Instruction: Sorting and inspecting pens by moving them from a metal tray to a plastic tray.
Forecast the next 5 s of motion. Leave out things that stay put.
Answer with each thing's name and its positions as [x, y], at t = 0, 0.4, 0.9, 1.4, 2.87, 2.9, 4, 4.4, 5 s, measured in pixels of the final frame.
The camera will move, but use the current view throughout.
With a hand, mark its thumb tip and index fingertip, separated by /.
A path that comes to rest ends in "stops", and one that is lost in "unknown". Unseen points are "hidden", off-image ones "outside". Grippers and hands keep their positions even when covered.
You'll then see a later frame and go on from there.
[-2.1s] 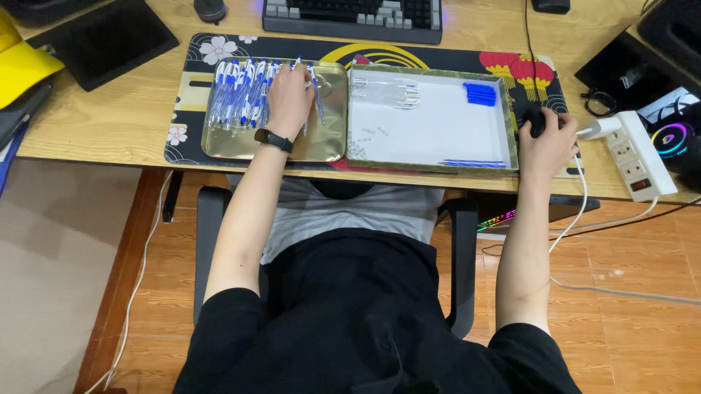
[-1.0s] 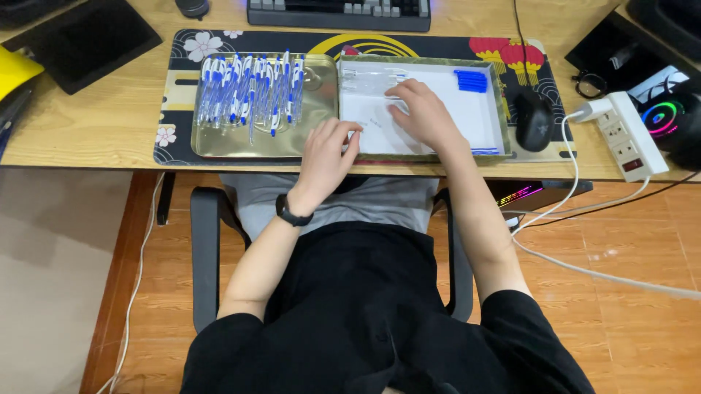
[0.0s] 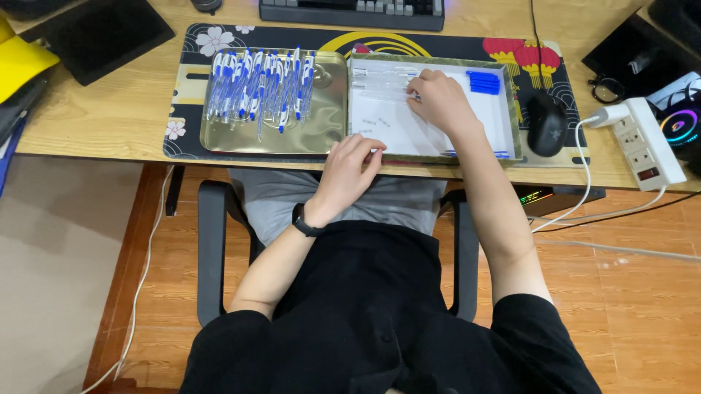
clear pen barrel with white clip: [394, 95] [390, 96] [378, 124] [348, 158] [355, 169] [355, 169] [356, 177] [352, 180] [353, 173]
left hand: [378, 154]/[383, 150] [384, 159]/[388, 158] [372, 145]/[378, 130] [352, 162]/[355, 145] [360, 173]/[360, 163] [361, 174]/[360, 164] [367, 178]/[368, 167] [366, 178]/[368, 168] [363, 175]/[362, 165]
right hand: [413, 97]/[412, 93] [406, 100]/[409, 95] [390, 117]/[386, 115] [382, 124]/[379, 115] [411, 130]/[405, 122] [413, 135]/[406, 126] [390, 164]/[387, 159] [387, 166]/[381, 157] [467, 158]/[466, 156]

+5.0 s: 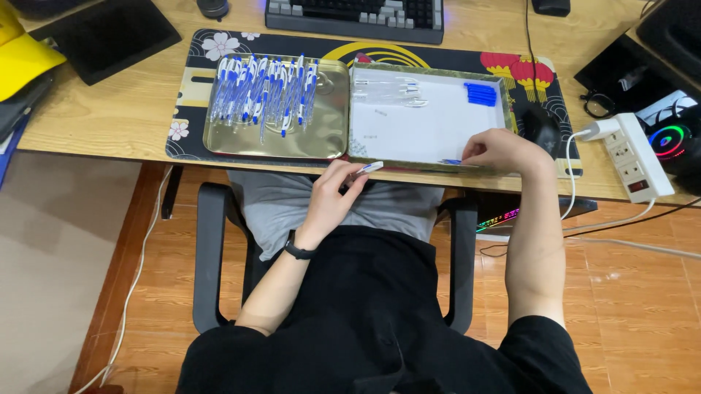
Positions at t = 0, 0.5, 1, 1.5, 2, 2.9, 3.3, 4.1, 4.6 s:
clear pen barrel with white clip: [359, 172] [359, 176] [355, 185] [354, 184] [361, 190] stops
thin blue ink refill: [466, 162] [456, 141] [401, 179] [412, 165] [412, 169] hidden hidden hidden hidden
blue pen plunger: hidden hidden hidden hidden hidden hidden hidden [450, 101] [421, 158]
left hand: [365, 178]/[365, 168] [363, 180]/[368, 161] [372, 183]/[373, 177] [368, 182]/[370, 173] [376, 189]/[385, 175] [371, 185]/[378, 175] stops
right hand: [465, 166]/[464, 163] [455, 143]/[449, 136] [401, 180]/[392, 176] [428, 158]/[424, 149] [435, 156]/[440, 143] [453, 109]/[452, 103] [474, 104]/[476, 99] [450, 109]/[445, 94] [426, 154]/[430, 146]

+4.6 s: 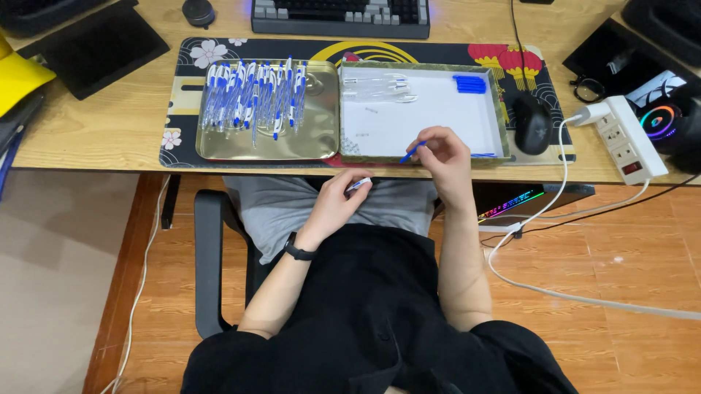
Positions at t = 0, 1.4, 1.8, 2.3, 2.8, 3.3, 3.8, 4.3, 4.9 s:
clear pen barrel with white clip: [352, 188] [350, 184] [350, 186] [362, 178] [359, 174] [358, 173] [370, 185] stops
blue pen plunger: [413, 152] [374, 172] [374, 173] [384, 166] [381, 165] [375, 163] [397, 181] stops
left hand: [369, 185]/[373, 173] [366, 181]/[367, 175] [368, 181]/[368, 175] [364, 181]/[368, 166] [358, 177]/[364, 167] [356, 178]/[365, 167] [369, 186]/[375, 177] stops
right hand: [417, 148]/[421, 140] [379, 170]/[375, 163] [382, 173]/[383, 165] [391, 167]/[393, 159] [380, 169]/[381, 163] [407, 167]/[394, 156] [405, 172]/[398, 152] [361, 209]/[358, 161] [401, 167]/[394, 148]

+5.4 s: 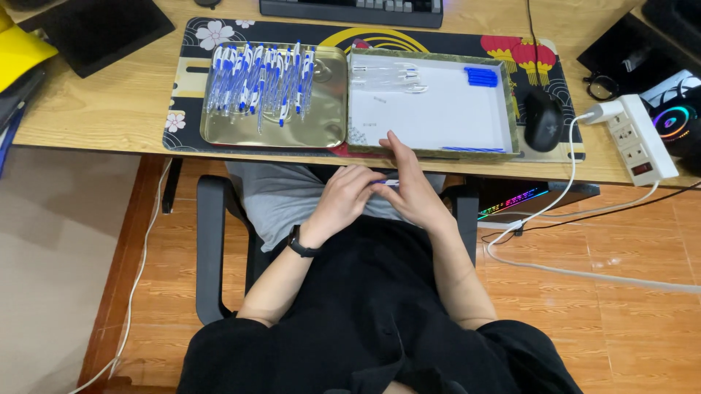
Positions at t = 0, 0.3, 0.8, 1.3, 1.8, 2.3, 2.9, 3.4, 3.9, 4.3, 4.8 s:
clear pen barrel with white clip: [376, 183] [379, 182] [381, 181] [383, 180] hidden [315, 82] [327, 73] [322, 65] [315, 76] stops
clear pen barrel with white clip: [403, 88] [403, 88] [403, 88] [403, 88] [403, 88] [403, 88] [403, 88] [403, 88] [403, 88] [396, 93] [380, 98]
blue pen plunger: [402, 174] [401, 174] [406, 174] [410, 174] [321, 92] [317, 68] hidden hidden hidden hidden hidden
left hand: [380, 185]/[383, 179] [382, 182]/[386, 175] [387, 195]/[389, 194] [384, 184]/[387, 176] [315, 134]/[308, 115] [316, 99]/[312, 82] [324, 98]/[329, 91] [309, 84]/[314, 83] [310, 85]/[317, 79] [329, 90]/[334, 85] [372, 112]/[377, 80]
right hand: [371, 187]/[390, 133] [404, 178]/[408, 128] [380, 187]/[378, 145] [435, 164]/[421, 137] [478, 147]/[467, 133] [461, 145]/[447, 140] [454, 145]/[443, 144] [434, 114]/[424, 112] [408, 106]/[404, 99] [410, 106]/[410, 99] [388, 103]/[382, 97]

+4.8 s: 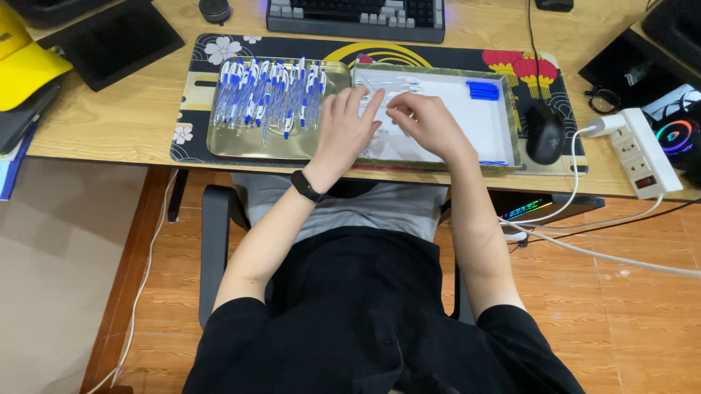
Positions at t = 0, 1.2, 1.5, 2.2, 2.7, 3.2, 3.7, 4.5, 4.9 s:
clear pen barrel with white clip: [383, 113] [345, 148] [348, 149] [339, 148] [336, 146] [339, 156] [328, 159] [323, 162] [347, 189]
left hand: [376, 122]/[381, 91] [348, 159]/[341, 155] [349, 160]/[342, 155] [347, 159]/[341, 155] [343, 157]/[338, 155] [342, 161]/[340, 147] [339, 160]/[344, 154] [337, 159]/[342, 161] [356, 185]/[356, 187]
right hand: [392, 114]/[386, 108] [373, 133]/[372, 128] [380, 130]/[379, 128] [390, 138]/[380, 133] [404, 128]/[393, 120] [398, 132]/[388, 119] [363, 178]/[351, 173] [340, 208]/[336, 202] [349, 234]/[340, 218]

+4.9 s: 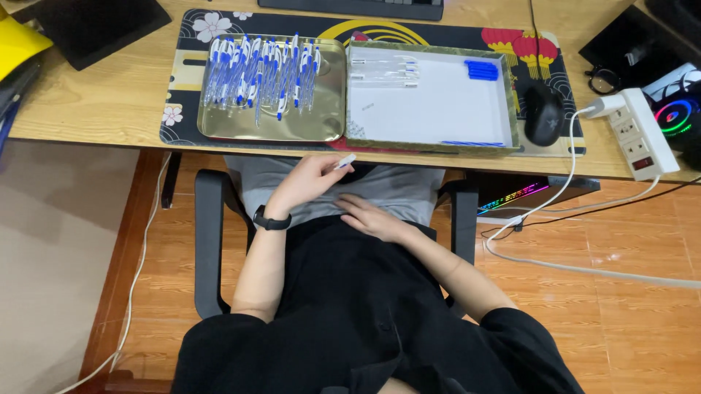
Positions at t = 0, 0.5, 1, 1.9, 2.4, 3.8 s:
clear pen barrel with white clip: [337, 166] [349, 177] [379, 189] [366, 176] [376, 172] [376, 175]
small metal spring: hidden hidden hidden [384, 179] [407, 169] hidden
left hand: [349, 168]/[350, 171] [353, 182]/[356, 183] [384, 206]/[385, 184] [377, 180]/[377, 176] [377, 174]/[386, 166] [377, 179]/[386, 168]
right hand: [343, 219]/[334, 202] [362, 197]/[362, 202] [383, 185]/[374, 177] [390, 184]/[388, 173] [421, 168]/[419, 162] [404, 173]/[400, 167]

